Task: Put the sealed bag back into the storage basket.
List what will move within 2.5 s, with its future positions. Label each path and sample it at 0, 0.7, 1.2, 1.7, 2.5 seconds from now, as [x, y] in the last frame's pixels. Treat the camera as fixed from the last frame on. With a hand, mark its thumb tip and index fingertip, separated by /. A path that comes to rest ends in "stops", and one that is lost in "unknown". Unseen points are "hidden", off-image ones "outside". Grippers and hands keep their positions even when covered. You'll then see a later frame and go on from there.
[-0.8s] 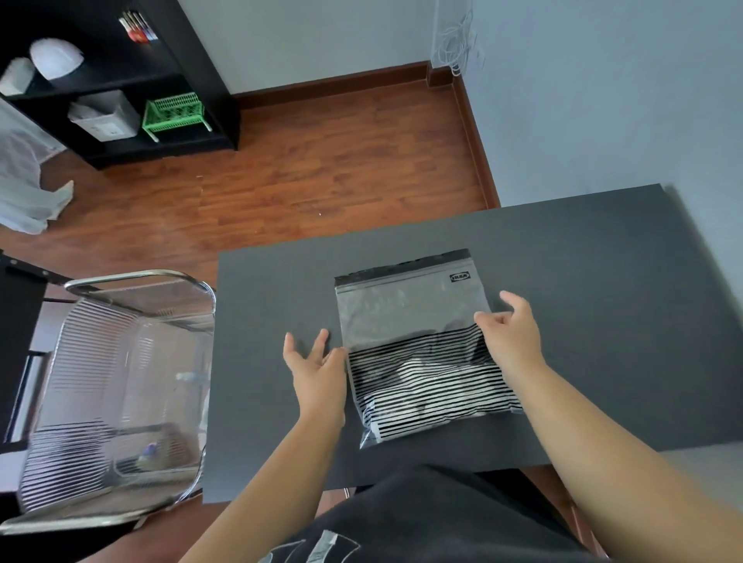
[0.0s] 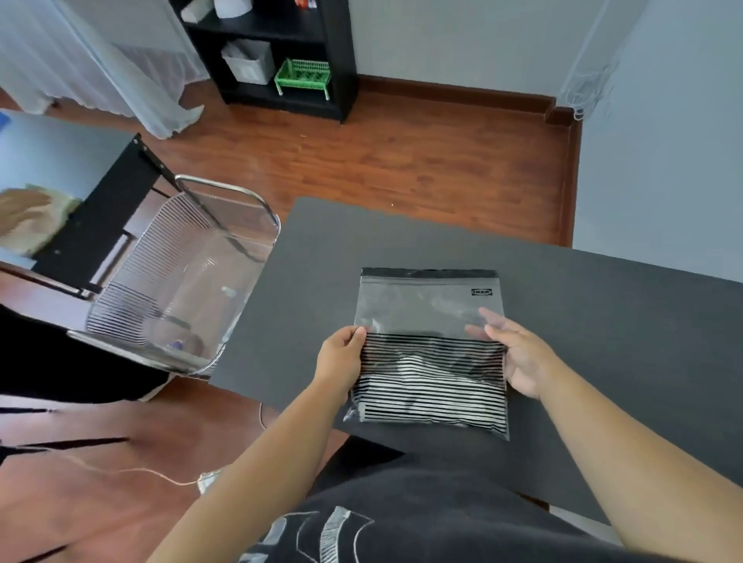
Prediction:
clear zip bag with black stripes: [430, 351] [256, 289] [190, 290] [206, 298] [222, 302]
left hand: [359, 329]/[375, 336] [178, 265]/[196, 262] [136, 267]/[146, 273] [167, 279]/[174, 285] [221, 294]/[215, 274]
right hand: [488, 329]/[478, 313] [309, 235]/[311, 232] [240, 242]/[239, 238] [266, 260]/[259, 265] [235, 298]/[252, 267]

